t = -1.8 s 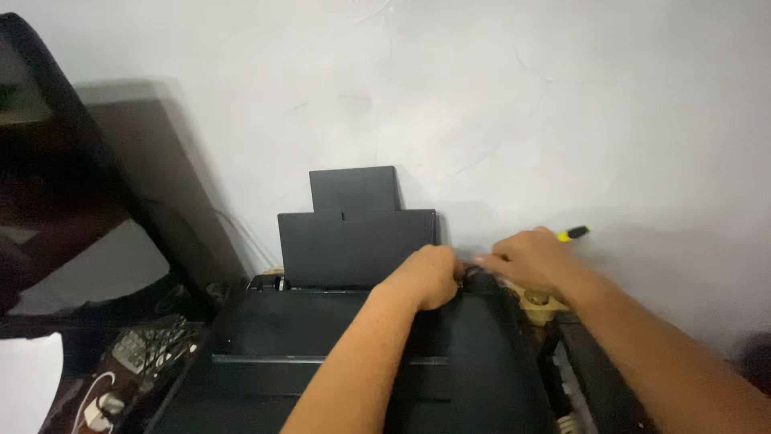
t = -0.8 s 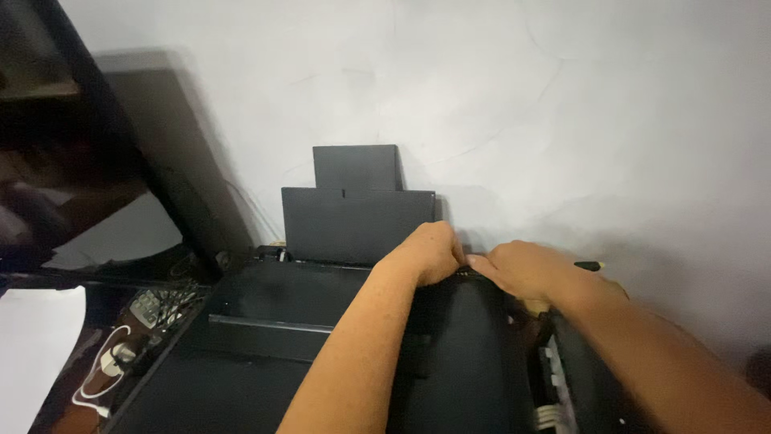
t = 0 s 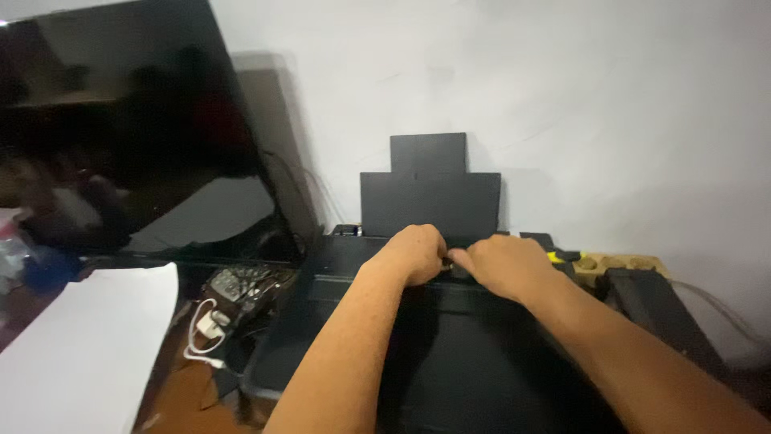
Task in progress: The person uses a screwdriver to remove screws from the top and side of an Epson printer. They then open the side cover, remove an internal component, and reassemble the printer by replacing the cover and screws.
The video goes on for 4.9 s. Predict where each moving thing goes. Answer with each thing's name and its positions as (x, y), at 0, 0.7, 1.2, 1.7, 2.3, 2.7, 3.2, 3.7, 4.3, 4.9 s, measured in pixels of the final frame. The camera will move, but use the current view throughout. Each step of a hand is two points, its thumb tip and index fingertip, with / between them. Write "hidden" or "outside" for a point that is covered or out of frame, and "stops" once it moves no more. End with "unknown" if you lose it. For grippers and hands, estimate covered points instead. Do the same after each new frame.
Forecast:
black and yellow toothbrush: (511, 262) (491, 367) outside outside outside outside outside outside outside outside
left hand: (443, 265)/(446, 255) (365, 327)/(378, 312) (363, 384)/(381, 350) outside outside outside outside outside outside outside
right hand: (455, 256)/(487, 270) (426, 362)/(447, 359) outside outside outside outside outside outside outside outside

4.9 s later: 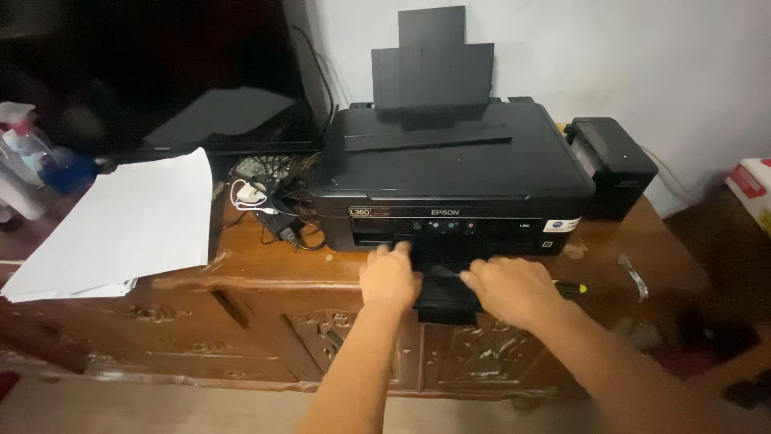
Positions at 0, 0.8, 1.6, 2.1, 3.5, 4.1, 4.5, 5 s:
black and yellow toothbrush: (508, 280) (501, 296) (477, 298) (500, 286) (414, 276) (488, 279) (538, 283) (466, 281)
left hand: (419, 277)/(409, 243) (406, 267)/(389, 261) (387, 280)/(383, 276) (392, 279)/(386, 272) (394, 286)/(391, 284) (448, 282)/(455, 249) (506, 276)/(507, 257) (433, 270)/(432, 245)
right hand: (464, 278)/(481, 287) (495, 287)/(514, 299) (468, 288)/(483, 303) (492, 273)/(510, 293) (419, 275)/(398, 248) (489, 279)/(478, 246) (528, 277)/(529, 271) (451, 274)/(451, 265)

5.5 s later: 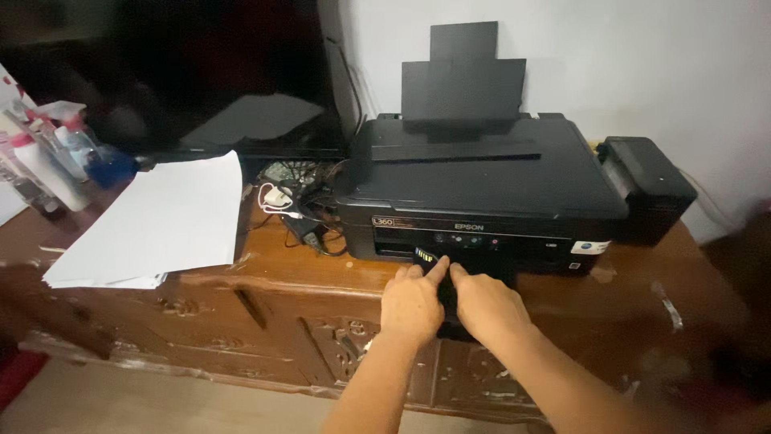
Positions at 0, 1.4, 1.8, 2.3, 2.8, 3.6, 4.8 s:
black and yellow toothbrush: (471, 292) (480, 284) (565, 302) (599, 298) (559, 299) (516, 341) (506, 281)
left hand: (432, 301)/(442, 261) (448, 271)/(456, 251) (528, 294)/(543, 265) (558, 289)/(570, 263) (490, 286)/(488, 262) (409, 306)/(416, 283) (432, 296)/(416, 264)
right hand: (468, 298)/(456, 271) (472, 285)/(474, 266) (560, 303)/(563, 274) (585, 288)/(587, 285) (561, 300)/(542, 281) (514, 347)/(487, 320) (509, 291)/(490, 268)

